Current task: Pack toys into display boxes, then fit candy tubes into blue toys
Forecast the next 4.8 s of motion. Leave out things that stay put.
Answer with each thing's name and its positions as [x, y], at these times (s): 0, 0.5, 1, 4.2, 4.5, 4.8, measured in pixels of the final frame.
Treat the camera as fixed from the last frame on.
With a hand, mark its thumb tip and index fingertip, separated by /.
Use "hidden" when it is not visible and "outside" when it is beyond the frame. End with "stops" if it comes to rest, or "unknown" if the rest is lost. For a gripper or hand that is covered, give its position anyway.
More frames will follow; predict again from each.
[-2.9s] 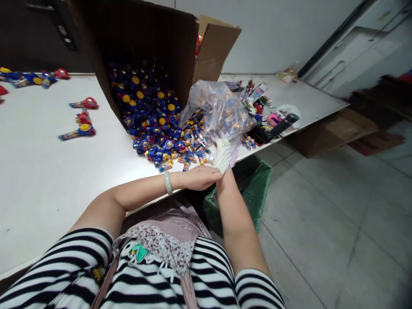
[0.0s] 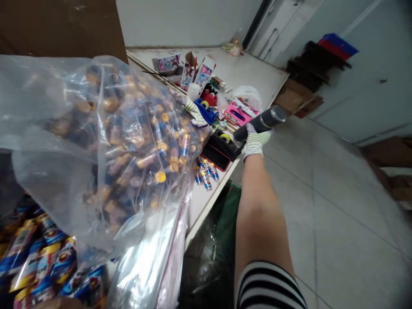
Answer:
dark grey thermos lid: [276, 115] [326, 201] outside hidden hidden hidden
right hand: [248, 124]/[268, 122] outside/[309, 240] unknown

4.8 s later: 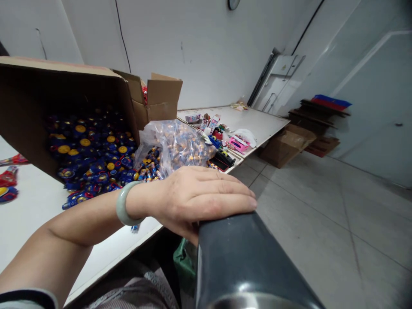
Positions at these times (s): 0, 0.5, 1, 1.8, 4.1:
dark grey thermos bottle: hidden [215, 219] [203, 220] [213, 201] [220, 138]
dark grey thermos lid: hidden [249, 223] [211, 210] [222, 195] [223, 133]
left hand: [221, 255]/[261, 215] [204, 255]/[214, 216] [198, 245]/[204, 218] [209, 226]/[209, 205] [146, 174]/[154, 165]

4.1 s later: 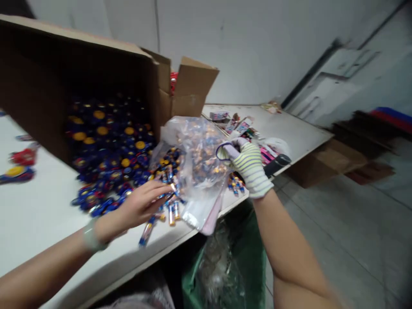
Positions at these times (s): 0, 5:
left hand: [164, 199]/[176, 190] [151, 160]/[158, 162]
right hand: [223, 143]/[225, 146] [115, 213]/[124, 217]

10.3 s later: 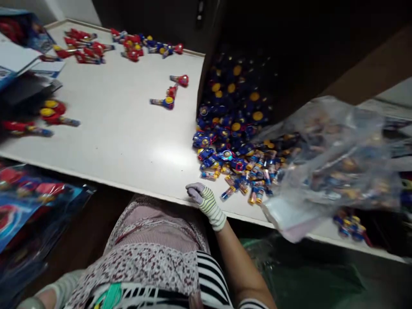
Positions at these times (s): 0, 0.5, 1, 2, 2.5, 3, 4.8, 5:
blue spinning-top toy: hidden hidden hidden [195, 134] [181, 149] [175, 151] [138, 134] [138, 134]
candy tube with blue label: hidden hidden hidden [233, 157] [197, 163] [187, 166] hidden [152, 144]
right hand: [190, 188]/[186, 188] [261, 159]/[265, 155] [234, 164]/[239, 159] [231, 160]/[234, 155] [195, 168]/[195, 160] [185, 166]/[183, 173] [210, 192]/[216, 185] [207, 188]/[209, 182]

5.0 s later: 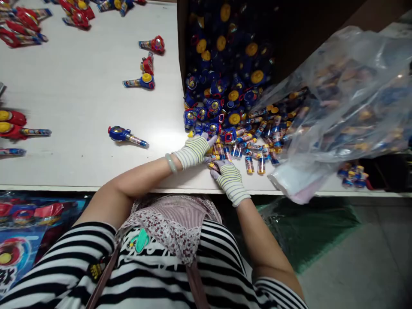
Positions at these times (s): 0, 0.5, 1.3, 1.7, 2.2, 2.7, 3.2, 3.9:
blue spinning-top toy: [199, 145] [193, 144] [180, 145] [177, 146] [176, 144] [137, 152] [99, 160] [99, 160]
candy tube with blue label: [214, 167] [206, 161] [194, 159] [189, 163] [189, 160] [77, 161] stops
blue spinning-top toy: hidden hidden [194, 130] [194, 130] [194, 130] [194, 130] [193, 136] [178, 160]
candy tube with blue label: hidden hidden hidden [210, 158] [210, 158] [210, 158] [213, 163] [192, 173]
left hand: [207, 159]/[213, 140] [191, 145]/[190, 133] [188, 142]/[184, 132] [187, 145]/[180, 134] [185, 145]/[180, 133] [149, 133]/[139, 119] [197, 142]/[197, 135] [185, 146]/[187, 153]
right hand: [212, 171]/[212, 163] [201, 165]/[201, 156] [191, 161]/[192, 156] [185, 159]/[185, 163] [182, 159]/[186, 162] [207, 161]/[208, 153] [212, 161]/[210, 156] [191, 165]/[185, 175]

